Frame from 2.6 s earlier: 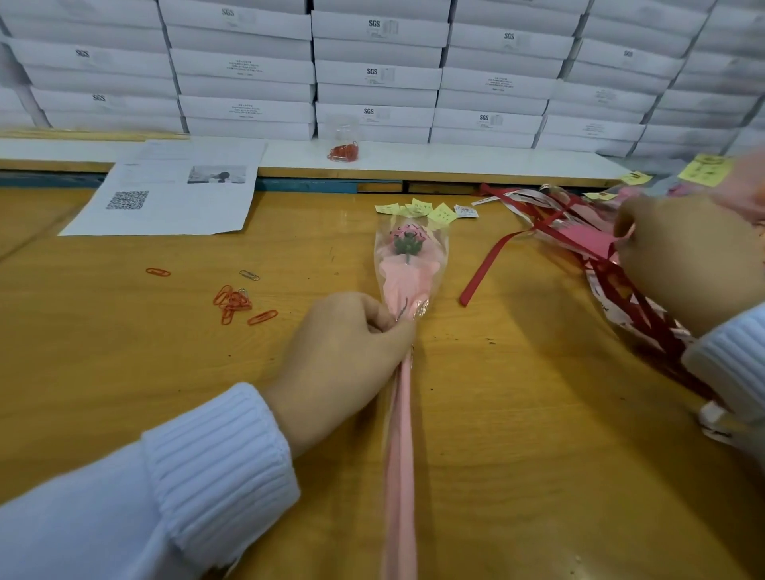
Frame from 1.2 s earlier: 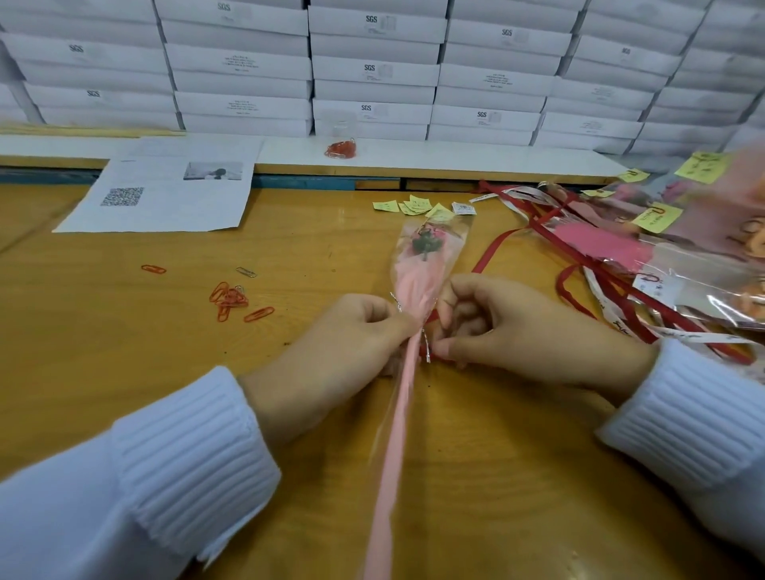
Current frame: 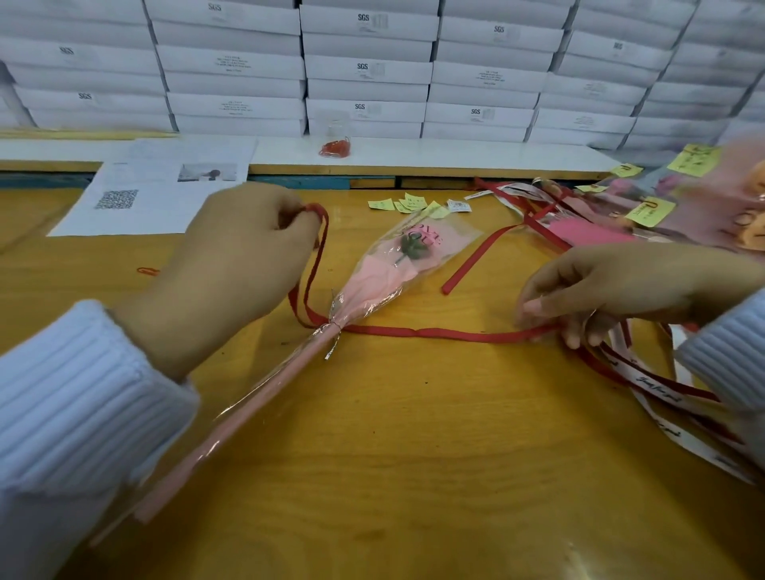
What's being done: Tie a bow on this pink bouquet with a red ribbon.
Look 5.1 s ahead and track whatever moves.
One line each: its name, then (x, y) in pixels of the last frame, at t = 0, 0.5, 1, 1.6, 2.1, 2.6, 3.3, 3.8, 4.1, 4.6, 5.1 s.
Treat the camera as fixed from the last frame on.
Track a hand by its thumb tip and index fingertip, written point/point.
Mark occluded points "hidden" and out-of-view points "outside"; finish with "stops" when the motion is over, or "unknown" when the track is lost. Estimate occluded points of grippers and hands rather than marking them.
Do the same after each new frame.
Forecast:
pink wrapped flower bouquet: (336, 324) (343, 317) (415, 337) (447, 341) (447, 341) (447, 341) (411, 345) (415, 354) (415, 355) (412, 354) (411, 343)
red ribbon: (347, 328) (356, 327) (418, 347) (385, 351) (406, 329) (404, 330) (430, 338) (453, 333) (452, 332) (451, 330) (388, 342)
left hand: (316, 197)/(320, 230) (357, 321)/(335, 321) (435, 354)/(416, 354) (333, 278)/(316, 289) (345, 231)/(311, 263) (343, 287)/(324, 296) (377, 305)/(384, 308) (423, 347)/(385, 355) (422, 356)/(389, 358) (404, 338)/(390, 361) (386, 353)/(384, 346)
right hand: (529, 316)/(525, 331) (599, 266)/(614, 287) (425, 342)/(413, 333) (431, 320)/(436, 328) (489, 238)/(490, 250) (466, 294)/(460, 282) (439, 325)/(425, 337) (409, 347)/(418, 355) (412, 347)/(418, 357) (410, 341)/(413, 355) (411, 310)/(413, 328)

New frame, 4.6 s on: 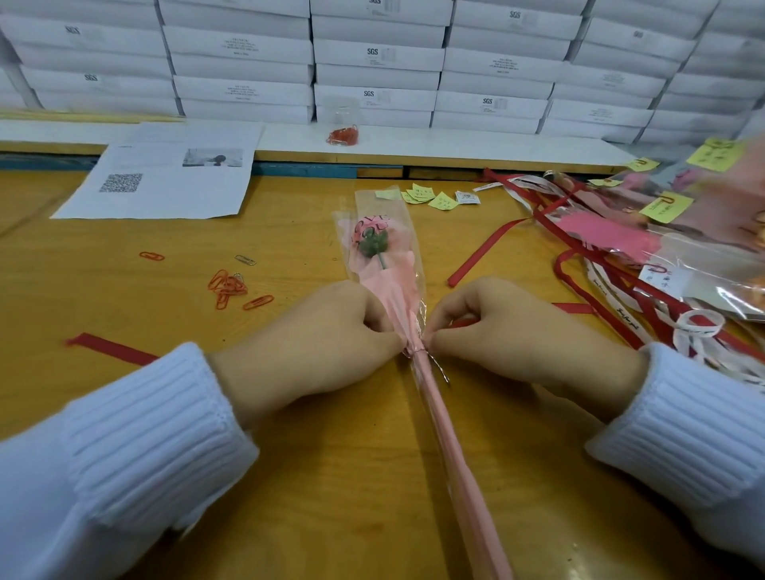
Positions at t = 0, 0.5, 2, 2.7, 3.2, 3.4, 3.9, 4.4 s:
pink wrapped flower bouquet: (416, 347) (416, 335) (409, 327) (400, 339) stops
red ribbon: (457, 323) (392, 334) (422, 285) (401, 294) (420, 281) (413, 276) (396, 293) (399, 279)
left hand: (408, 330)/(393, 353) (389, 345)/(388, 338) (396, 291)/(418, 274) (418, 305)/(428, 276) (423, 311)/(427, 339) (411, 289)/(422, 317) (393, 279)/(407, 234) (409, 281)/(418, 225)
right hand: (415, 333)/(417, 348) (417, 301)/(418, 320) (422, 292)/(410, 302) (428, 307)/(394, 293) (418, 285)/(411, 280) (449, 267)/(456, 249) (395, 335)/(393, 342) (405, 317)/(388, 307)

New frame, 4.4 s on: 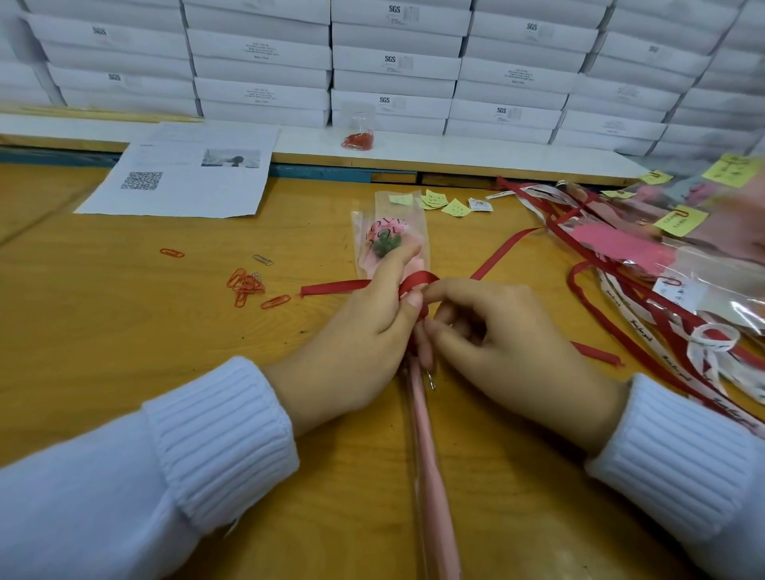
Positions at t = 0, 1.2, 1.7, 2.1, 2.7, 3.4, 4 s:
red ribbon: (416, 283) (431, 301) (418, 301) (416, 306) (415, 297) (419, 314) (420, 315)
left hand: (427, 285)/(437, 231) (439, 319)/(454, 310) (432, 312)/(448, 307) (427, 328)/(435, 316) (416, 308)/(431, 307) (424, 332)/(432, 314) (421, 327)/(432, 311)
right hand: (422, 321)/(405, 311) (497, 241)/(496, 240) (486, 278)/(479, 227) (447, 288)/(448, 291) (412, 334)/(410, 337) (415, 339)/(428, 318) (426, 326)/(420, 296)

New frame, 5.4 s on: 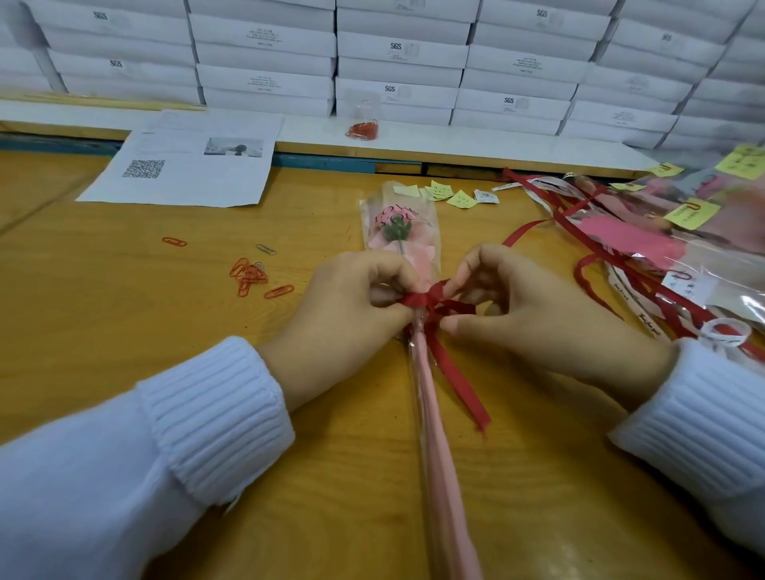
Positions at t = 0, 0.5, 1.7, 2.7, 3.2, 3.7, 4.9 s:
red ribbon: (427, 300) (426, 298) (429, 316) (417, 340) (422, 341) (428, 333) (425, 338)
left hand: (414, 315)/(427, 307) (408, 311)/(417, 305) (374, 311)/(339, 328) unknown
right hand: (435, 326)/(445, 292) (475, 261)/(486, 283) (482, 321)/(504, 343) (450, 330)/(453, 333) (432, 336)/(428, 332) (435, 324)/(450, 345) (423, 326)/(441, 326)

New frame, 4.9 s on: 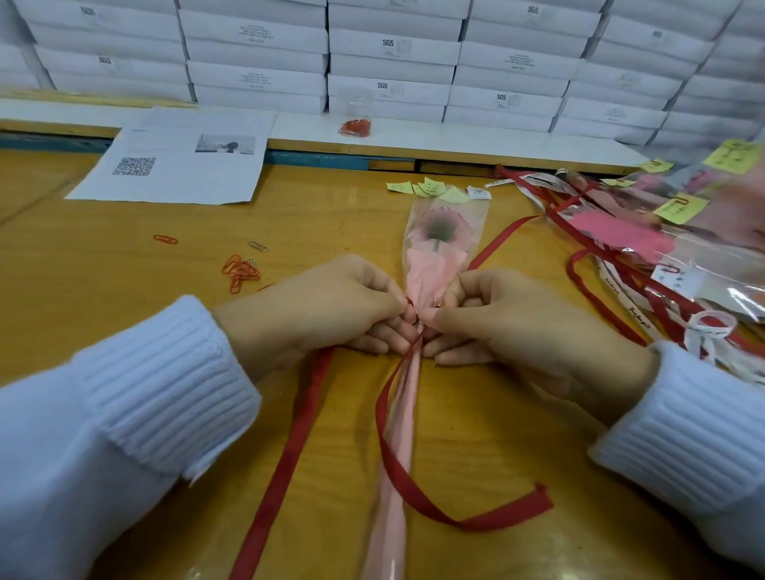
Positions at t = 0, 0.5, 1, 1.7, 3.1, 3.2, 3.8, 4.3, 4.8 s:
pink wrapped flower bouquet: (420, 323) (429, 319) (430, 322) (433, 319) (409, 328) (411, 336) (420, 337) (428, 334) (431, 340)
red ribbon: (417, 332) (423, 315) (424, 317) (432, 319) (419, 315) (421, 327) (437, 321) (443, 316) (448, 323)
left hand: (411, 302)/(418, 325) (408, 312)/(425, 325) (414, 312)/(426, 326) (419, 298)/(428, 329) (419, 280)/(440, 271) (420, 292)/(436, 295) (432, 301)/(438, 329) (434, 310)/(434, 318) (439, 322)/(441, 333)
right hand: (415, 320)/(432, 321) (444, 291)/(423, 318) (447, 346)/(428, 335) (442, 322)/(441, 328) (423, 321)/(419, 332) (421, 322)/(410, 327) (429, 291)/(429, 295) (432, 290)/(428, 298) (433, 282)/(432, 295)

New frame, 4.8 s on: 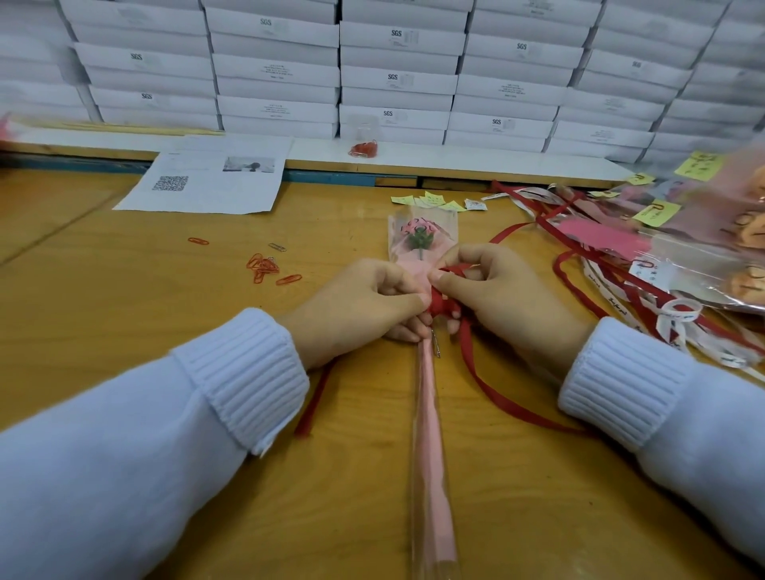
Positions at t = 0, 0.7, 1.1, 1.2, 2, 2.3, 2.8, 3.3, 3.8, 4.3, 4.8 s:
red ribbon: (440, 304) (446, 304) (447, 299) (455, 303) (450, 302) (450, 306) (421, 302) (420, 295) (428, 288) (425, 284) (428, 296)
left hand: (432, 302)/(434, 312) (431, 296)/(436, 304) (438, 308)/(439, 295) (441, 306)/(457, 297) (445, 315)/(449, 308) (447, 316)/(452, 309) (426, 291)/(424, 288) (426, 289)/(432, 289) (433, 293)/(443, 292) (430, 285)/(442, 282) (432, 289)/(430, 300)
right hand: (427, 269)/(427, 281) (427, 263)/(430, 274) (430, 255)/(430, 267) (434, 249)/(432, 266) (449, 275)/(442, 270) (439, 312)/(426, 300) (428, 313)/(426, 317) (417, 309)/(417, 309) (416, 317)/(417, 294) (416, 313)/(413, 282) (421, 320)/(416, 293)

